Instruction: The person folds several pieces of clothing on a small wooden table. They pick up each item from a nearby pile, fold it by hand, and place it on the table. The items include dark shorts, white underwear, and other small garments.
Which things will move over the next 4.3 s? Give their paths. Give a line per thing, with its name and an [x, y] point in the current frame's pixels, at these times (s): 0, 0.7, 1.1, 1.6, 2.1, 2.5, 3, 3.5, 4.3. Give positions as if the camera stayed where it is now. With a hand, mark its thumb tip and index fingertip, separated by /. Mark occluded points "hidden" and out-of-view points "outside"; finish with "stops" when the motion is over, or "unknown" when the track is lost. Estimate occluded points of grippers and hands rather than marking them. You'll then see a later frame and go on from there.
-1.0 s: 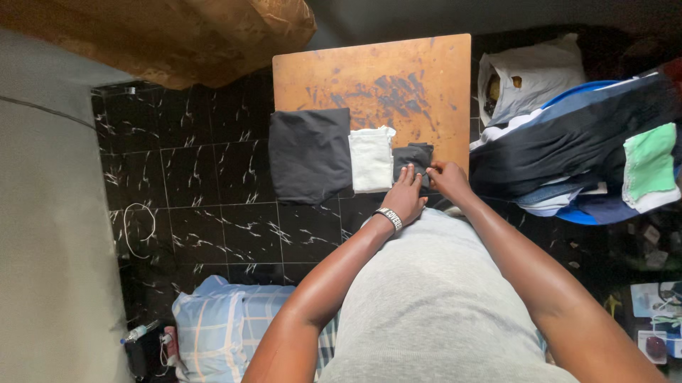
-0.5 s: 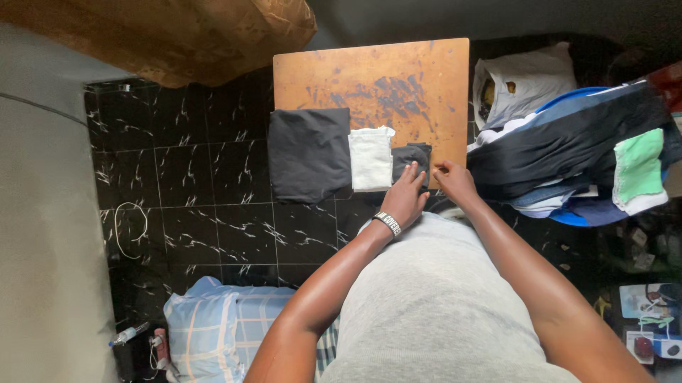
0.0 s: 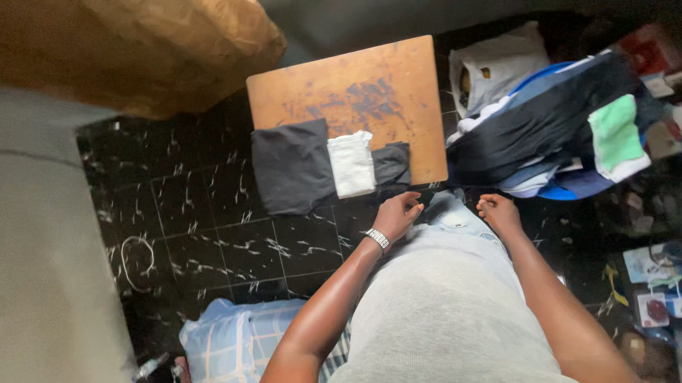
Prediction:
small green cloth: [616, 132] [616, 132] [616, 132] [630, 134] [604, 146] [615, 142] [659, 150] [623, 170] [450, 211]
left hand: [422, 206]/[418, 196] [502, 210]/[495, 199] [543, 214]/[533, 204] [566, 213]/[560, 196] [574, 210]/[565, 191] [566, 199]/[553, 190] [623, 139]/[612, 139] [582, 175]/[576, 163] [445, 191]/[453, 181]
right hand: [479, 200]/[479, 196] [533, 216]/[532, 211] [579, 194]/[575, 193] [602, 144]/[613, 135] [585, 144]/[594, 136] [611, 145]/[626, 128] [656, 160]/[661, 142] [617, 164]/[632, 150] [457, 202]/[462, 197]

